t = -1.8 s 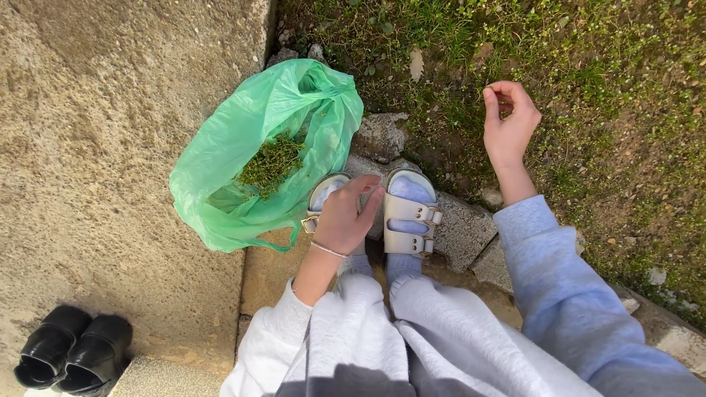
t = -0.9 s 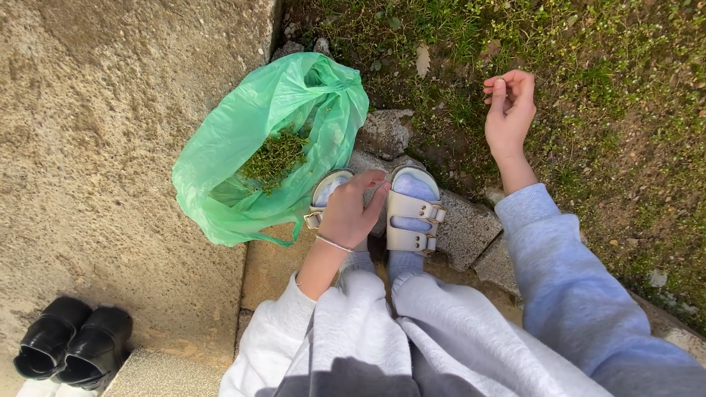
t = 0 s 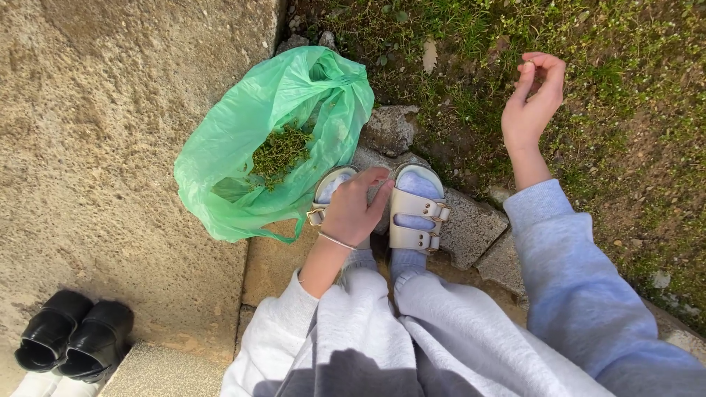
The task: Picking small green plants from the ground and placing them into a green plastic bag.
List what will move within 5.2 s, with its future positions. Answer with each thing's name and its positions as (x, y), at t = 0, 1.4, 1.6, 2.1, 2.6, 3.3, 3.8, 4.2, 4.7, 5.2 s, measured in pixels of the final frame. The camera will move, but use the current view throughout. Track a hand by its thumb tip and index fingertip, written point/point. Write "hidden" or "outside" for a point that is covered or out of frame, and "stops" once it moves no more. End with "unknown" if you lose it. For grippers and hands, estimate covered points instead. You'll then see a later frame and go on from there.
small green plant sprigs: (526, 64) (258, 162) (267, 174) hidden hidden hidden hidden hidden hidden hidden
small green plant sprigs: hidden hidden hidden hidden hidden hidden hidden hidden (597, 150) (564, 139)
left hand: (389, 185)/(390, 175) (250, 182)/(249, 164) (263, 188)/(256, 169) (340, 209)/(342, 201) (374, 218)/(375, 210) (464, 164)/(460, 159) (551, 159)/(545, 156) (568, 158)/(562, 159) (574, 154)/(584, 143) (564, 138)/(568, 131)
right hand: (530, 66)/(528, 63) (270, 164)/(260, 158) (278, 167)/(277, 170) (527, 238)/(526, 232) (566, 265)/(567, 250) (566, 256)/(563, 247) (602, 163)/(613, 154) (598, 138)/(603, 136) (604, 145)/(607, 144) (595, 134)/(595, 126)

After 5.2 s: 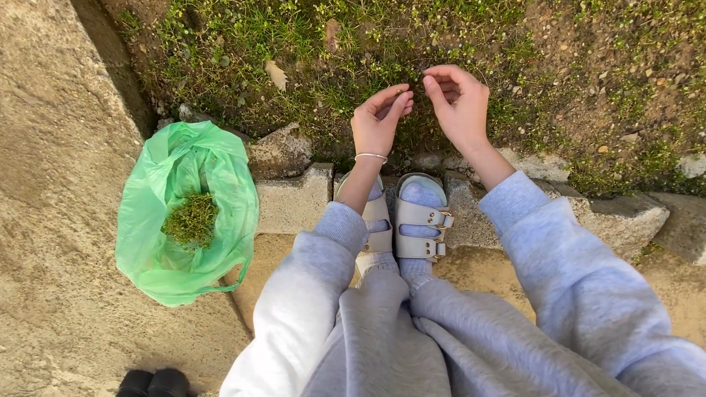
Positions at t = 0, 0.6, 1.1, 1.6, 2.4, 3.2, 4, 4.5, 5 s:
small green plant sprigs: (409, 97) (399, 95) (418, 104) (418, 107) (407, 115) (413, 111) (413, 112) (411, 105) (409, 102)
left hand: (407, 96)/(409, 86) (395, 92)/(402, 89) (410, 98)/(419, 95) (416, 95)/(420, 106) (409, 92)/(416, 108) (412, 92)/(426, 96) (411, 91)/(425, 96) (407, 85)/(427, 85) (406, 85)/(422, 82)
right hand: (427, 80)/(422, 73) (427, 89)/(427, 86) (430, 101)/(430, 97) (461, 63)/(463, 63) (445, 89)/(453, 73) (426, 109)/(424, 101) (449, 86)/(451, 85) (444, 54)/(454, 39) (440, 73)/(441, 73)

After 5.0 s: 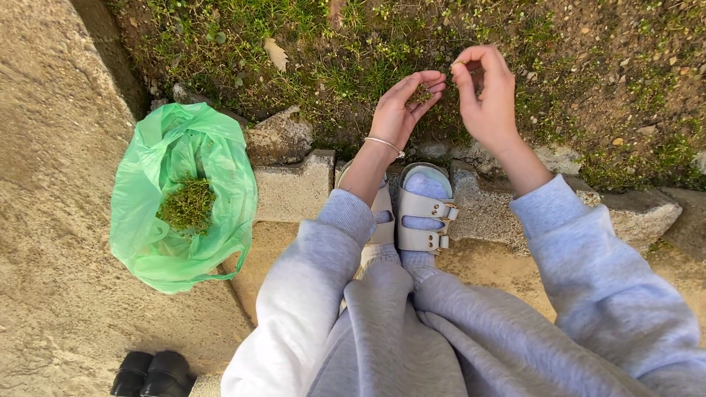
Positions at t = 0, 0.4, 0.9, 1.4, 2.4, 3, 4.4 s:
small green plant sprigs: (420, 95) (356, 130) (202, 232) hidden hidden hidden hidden
left hand: (418, 76)/(435, 74) (345, 115)/(362, 112) (189, 228)/(192, 218) (171, 251)/(168, 246) (381, 143)/(372, 131) (374, 117)/(379, 109) (372, 112)/(378, 106)
right hand: (456, 66)/(457, 65) (355, 137)/(353, 135) (279, 202)/(270, 205) (316, 194)/(310, 194) (442, 126)/(442, 122) (395, 108)/(400, 106) (380, 123)/(380, 119)

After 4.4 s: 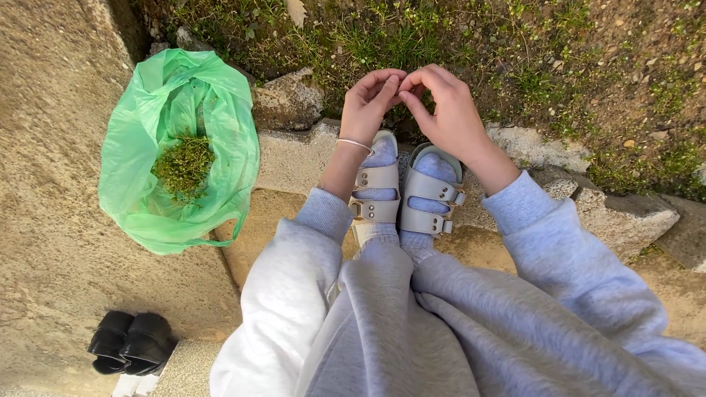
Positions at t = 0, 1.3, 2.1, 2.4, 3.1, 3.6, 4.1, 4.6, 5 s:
small green plant sprigs: (397, 89) (373, 95) (360, 95) (359, 96) (358, 95) (361, 98) (370, 96) (374, 92) (374, 91)
left hand: (396, 80)/(403, 75) (366, 82)/(380, 79) (353, 80)/(367, 80) (352, 80)/(366, 79) (349, 82)/(365, 82) (353, 82)/(369, 84) (361, 80)/(377, 81) (367, 76)/(383, 80) (366, 71)/(381, 74)
right hand: (406, 91)/(407, 86) (387, 89)/(391, 86) (388, 96)/(390, 78) (399, 79)/(400, 79) (379, 119)/(388, 106) (386, 113)/(391, 109) (380, 104)/(382, 99) (410, 23)/(416, 12) (416, 26)/(419, 28)

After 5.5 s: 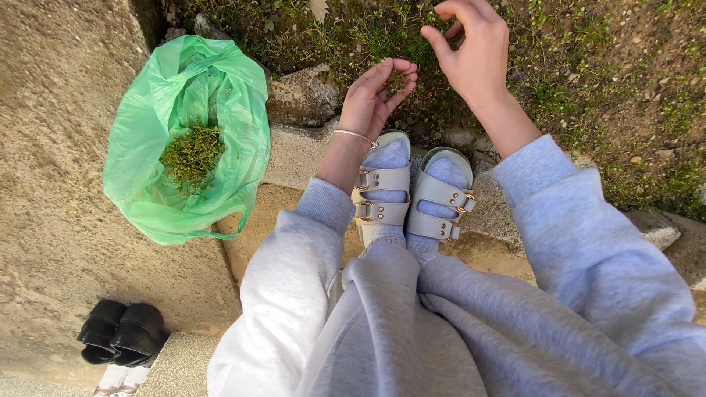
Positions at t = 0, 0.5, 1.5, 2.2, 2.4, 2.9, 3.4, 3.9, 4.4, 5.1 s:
small green plant sprigs: (397, 81) (395, 83) (386, 79) (319, 120) (239, 161) hidden hidden hidden hidden hidden
left hand: (390, 63)/(408, 66) (389, 65)/(405, 67) (379, 64)/(396, 64) (300, 107)/(316, 98) (221, 152)/(230, 141) (190, 187)/(154, 188) (369, 122)/(356, 93) (443, 119)/(445, 118) (443, 121)/(446, 120) (453, 116)/(452, 108)
right hand: (425, 26)/(435, 19) (443, 19)/(444, 23) unknown

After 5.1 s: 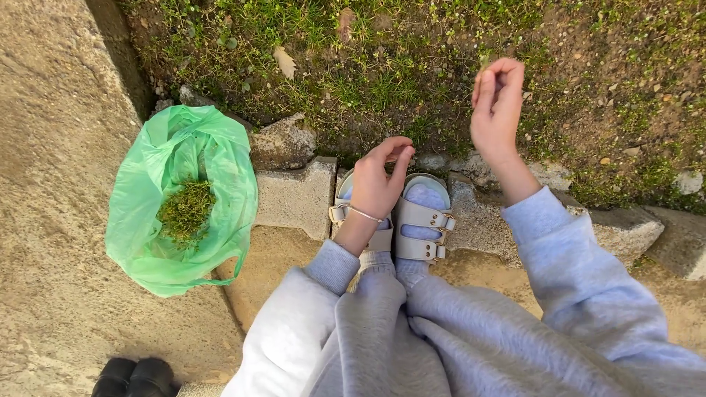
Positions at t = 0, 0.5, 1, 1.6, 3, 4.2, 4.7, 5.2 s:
small green plant sprigs: (484, 64) (405, 132) (413, 140) (415, 135) hidden hidden hidden hidden
small green plant sprigs: hidden hidden hidden hidden hidden hidden (378, 95) (256, 181)
left hand: (410, 148)/(409, 141) (406, 133)/(408, 123) (421, 146)/(421, 131) (409, 135)/(415, 127) (225, 191)/(207, 189) (400, 107)/(403, 93) (358, 103)/(366, 93) (235, 185)/(246, 169)
right hand: (488, 74)/(483, 73) (470, 86)/(464, 78) (493, 48)/(492, 49) (439, 110)/(437, 109) (506, 7)/(506, 10) (450, 31)/(451, 26) (384, 89)/(384, 85) (249, 195)/(245, 190)

